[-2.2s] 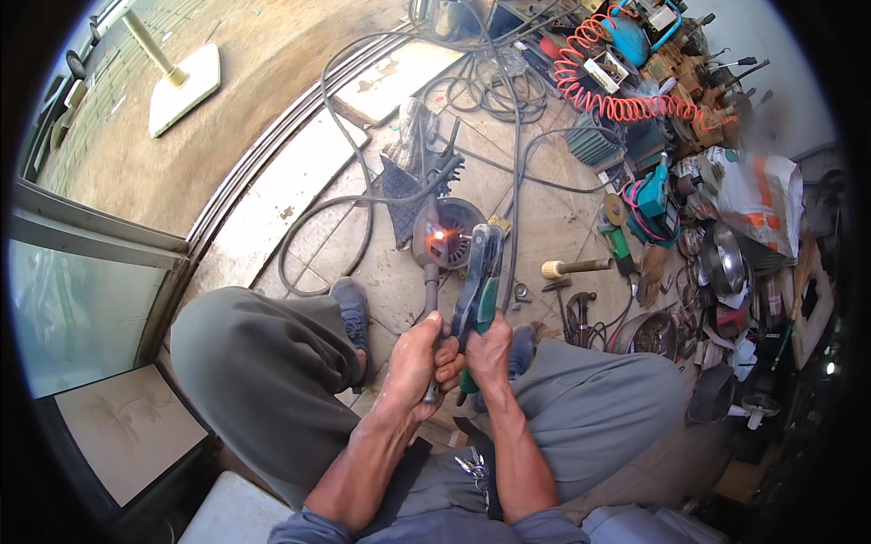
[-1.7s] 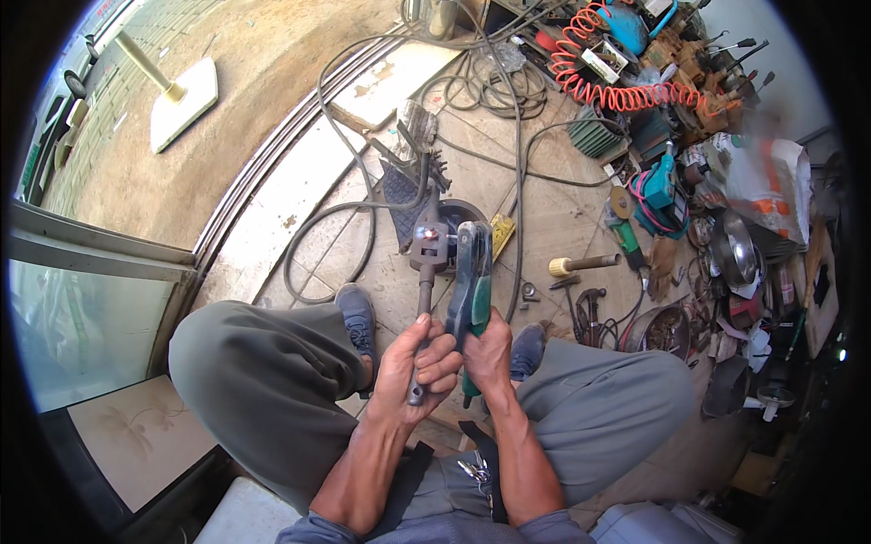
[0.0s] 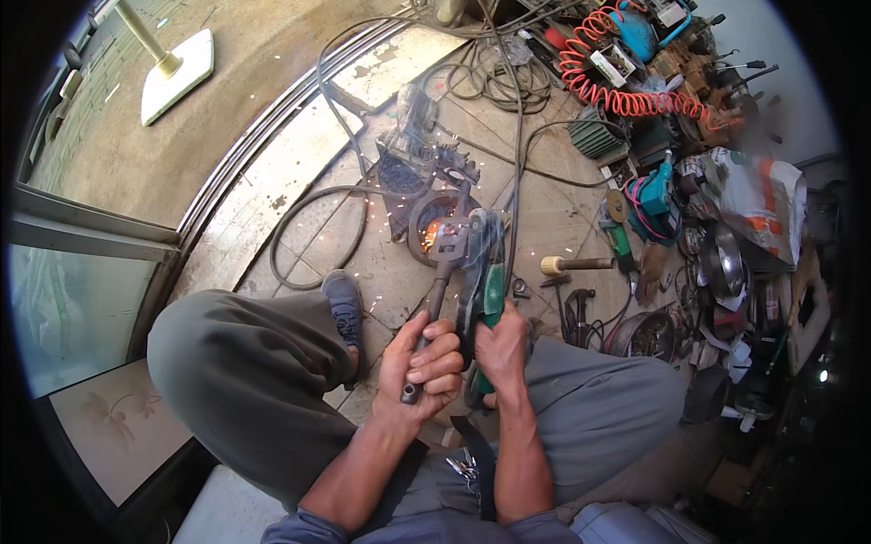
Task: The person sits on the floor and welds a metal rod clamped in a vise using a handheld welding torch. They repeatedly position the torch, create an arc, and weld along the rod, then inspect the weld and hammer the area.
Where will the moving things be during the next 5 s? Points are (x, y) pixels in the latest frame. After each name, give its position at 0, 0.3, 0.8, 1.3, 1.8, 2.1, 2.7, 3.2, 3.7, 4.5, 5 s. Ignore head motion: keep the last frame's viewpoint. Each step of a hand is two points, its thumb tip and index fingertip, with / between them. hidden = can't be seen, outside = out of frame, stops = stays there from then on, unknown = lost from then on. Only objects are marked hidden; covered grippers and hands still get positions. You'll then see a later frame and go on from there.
green and black welding electrode holder: (486, 286) (487, 283) (486, 283) (485, 284) (486, 285) (486, 286) (492, 290) (474, 291) (470, 296) stops
right hand: (478, 317)/(485, 312) (481, 313)/(488, 310) (482, 310)/(490, 310) (480, 310)/(489, 309) (479, 307)/(485, 304) (478, 308)/(485, 309) (479, 309)/(479, 315) (464, 315)/(465, 315) (462, 323)/(468, 321) (454, 322)/(461, 322) (453, 323)/(459, 323)

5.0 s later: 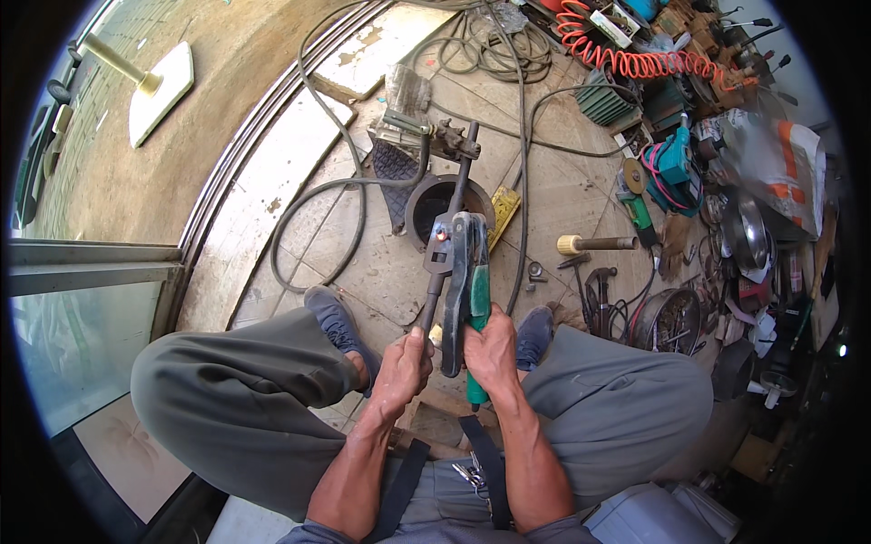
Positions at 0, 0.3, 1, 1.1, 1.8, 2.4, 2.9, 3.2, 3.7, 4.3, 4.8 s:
long metal tap wrench rod: (441, 246) (441, 246) (431, 307) (442, 246) (445, 252) (449, 263) (450, 265) (450, 261) (450, 250) stops
green and black welding electrode holder: (472, 291) (472, 291) (478, 294) (486, 289) (495, 289) (497, 293) (500, 293) (501, 295) (515, 296) stops
left hand: (417, 326)/(430, 354) (416, 327)/(430, 354) (422, 329)/(433, 355) (418, 327)/(431, 356) (436, 327)/(437, 356) (445, 335)/(442, 361) (452, 337)/(447, 355) (449, 333)/(447, 351) (439, 321)/(443, 358) stops
right hand: (461, 320)/(469, 319) (462, 320)/(469, 318) (465, 319)/(468, 313) (472, 318)/(474, 309) (475, 316)/(478, 316) (473, 322)/(477, 318) (481, 319)/(480, 320) (480, 323)/(481, 321) (492, 316)/(491, 321) stops

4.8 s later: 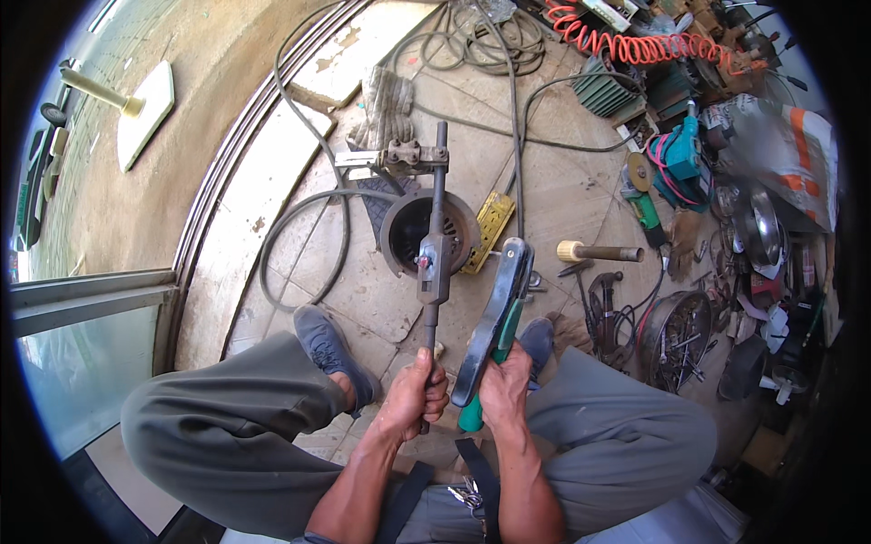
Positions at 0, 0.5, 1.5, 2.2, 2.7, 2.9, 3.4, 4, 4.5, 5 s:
long metal tap wrench rod: (434, 269) (429, 258) (418, 270) (438, 246) (440, 249) (447, 251) (474, 270) (475, 287) (448, 288) (428, 289)
green and black welding electrode holder: (499, 322) (500, 334) (556, 177) stops
left hand: (422, 344)/(430, 382) (423, 332)/(427, 364) (429, 342)/(433, 367) (428, 346)/(422, 341) (422, 337)/(415, 326) (435, 335)/(429, 325) (477, 336)/(482, 342) (478, 343)/(479, 348) (469, 333)/(461, 344) (460, 333)/(451, 352)
right hand: (478, 344)/(477, 346) (485, 329)/(489, 333) (539, 217)/(546, 218) (459, 337)/(461, 341) (422, 351)/(429, 353) (435, 342)/(439, 350) (462, 365)/(457, 378) (459, 372)/(461, 373) (433, 390)/(440, 387) (433, 382)/(434, 384)

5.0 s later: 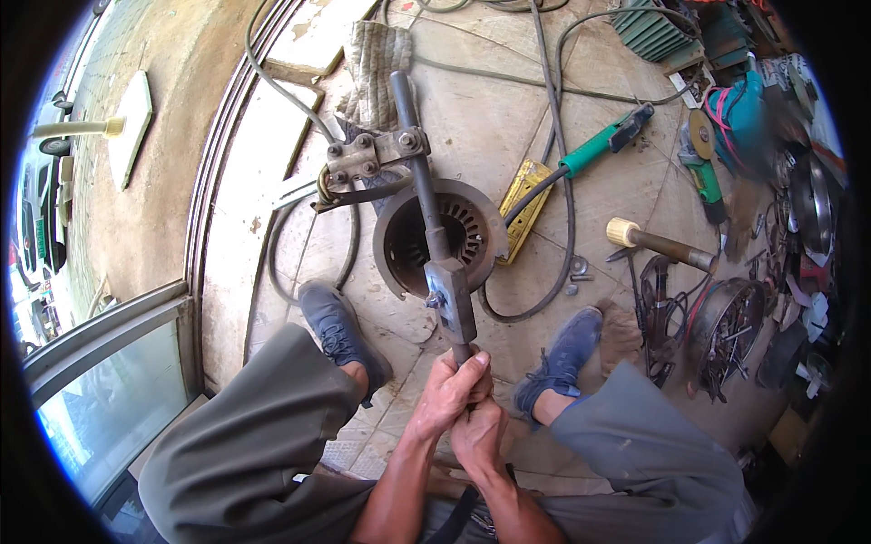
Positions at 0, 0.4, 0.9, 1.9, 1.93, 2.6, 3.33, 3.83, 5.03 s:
long metal tap wrench rod: (448, 292) (444, 289) (446, 290) (462, 291) (461, 291) (469, 281) (470, 277) (481, 272) (458, 291)
left hand: (485, 354)/(474, 375) (482, 360)/(469, 375) (484, 361)/(469, 375) (491, 359)/(479, 375) (491, 359)/(479, 375) (495, 347)/(487, 372) (497, 346)/(495, 368) (501, 341)/(500, 359) (495, 340)/(493, 354)
right hand: (457, 397)/(459, 398) (460, 398)/(462, 401) (459, 399)/(463, 401) (462, 392)/(471, 394) (462, 392)/(471, 394) (468, 391)/(472, 393) (475, 391)/(479, 402) (473, 376)/(481, 369) (471, 358)/(479, 352)

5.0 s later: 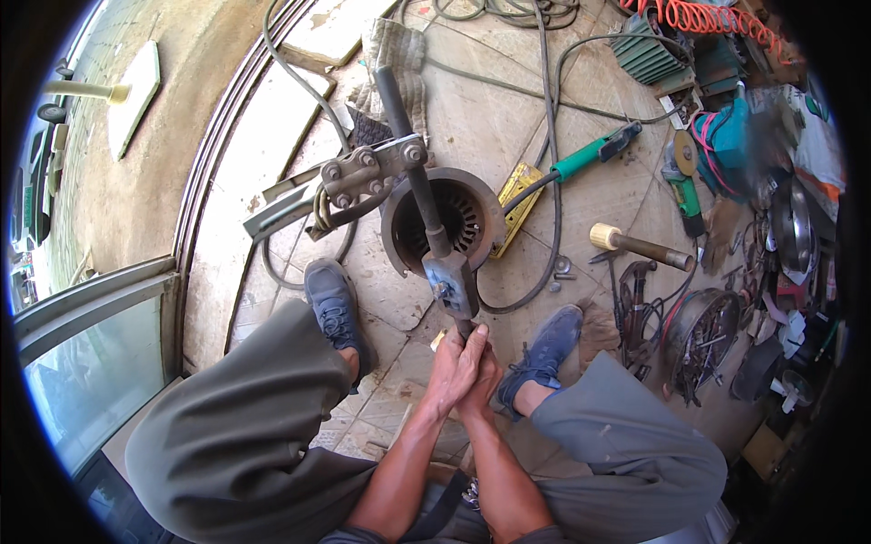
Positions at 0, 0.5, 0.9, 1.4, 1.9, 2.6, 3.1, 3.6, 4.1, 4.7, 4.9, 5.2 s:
long metal tap wrench rod: (449, 280) (450, 271) (447, 277) (454, 296) (453, 259) (464, 266) (464, 271) stops
green and black welding electrode holder: (595, 151) (595, 151) (595, 151) (605, 158) (709, 382) (476, 359) (473, 348) stops
left hand: (483, 326)/(480, 341) (458, 317)/(455, 341) (451, 322)/(449, 343) (448, 335)/(446, 351) (447, 308)/(447, 317) (448, 314)/(449, 316) (445, 319)/(443, 322) (445, 321)/(442, 323) unknown
right hand: (457, 347)/(465, 342) (439, 375)/(448, 358) (566, 207)/(556, 218) (589, 154)/(590, 160) (628, 436)/(645, 401) (482, 394)/(489, 395) (479, 385)/(494, 388) stops

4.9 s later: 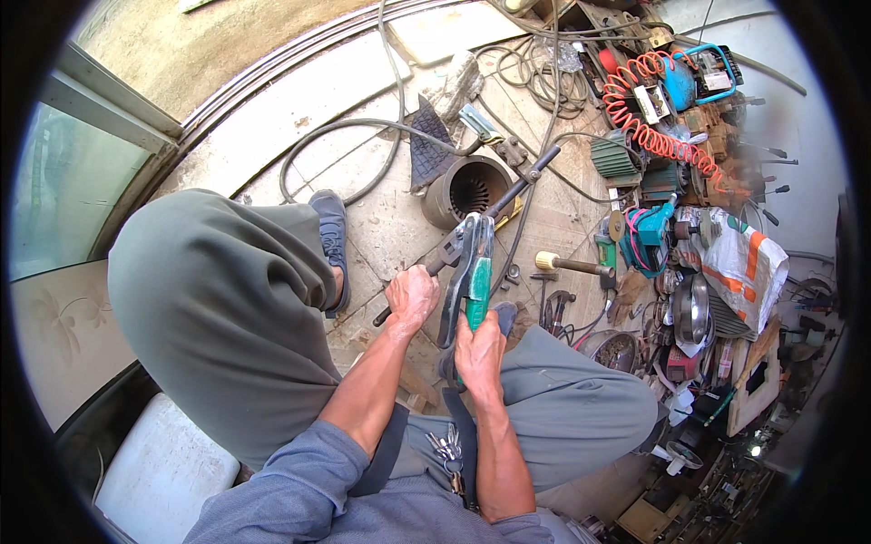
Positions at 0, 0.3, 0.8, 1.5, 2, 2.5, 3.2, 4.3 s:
green and black welding electrode holder: (472, 282) (472, 282) (470, 283) (492, 295) (476, 295) (475, 293) (477, 292) (526, 310)
right hand: (465, 315)/(474, 325) (465, 315)/(474, 325) (461, 314)/(469, 320) (478, 324)/(479, 331) (465, 329)/(473, 332) (462, 327)/(473, 332) (467, 326)/(474, 332) (493, 316)/(498, 323)

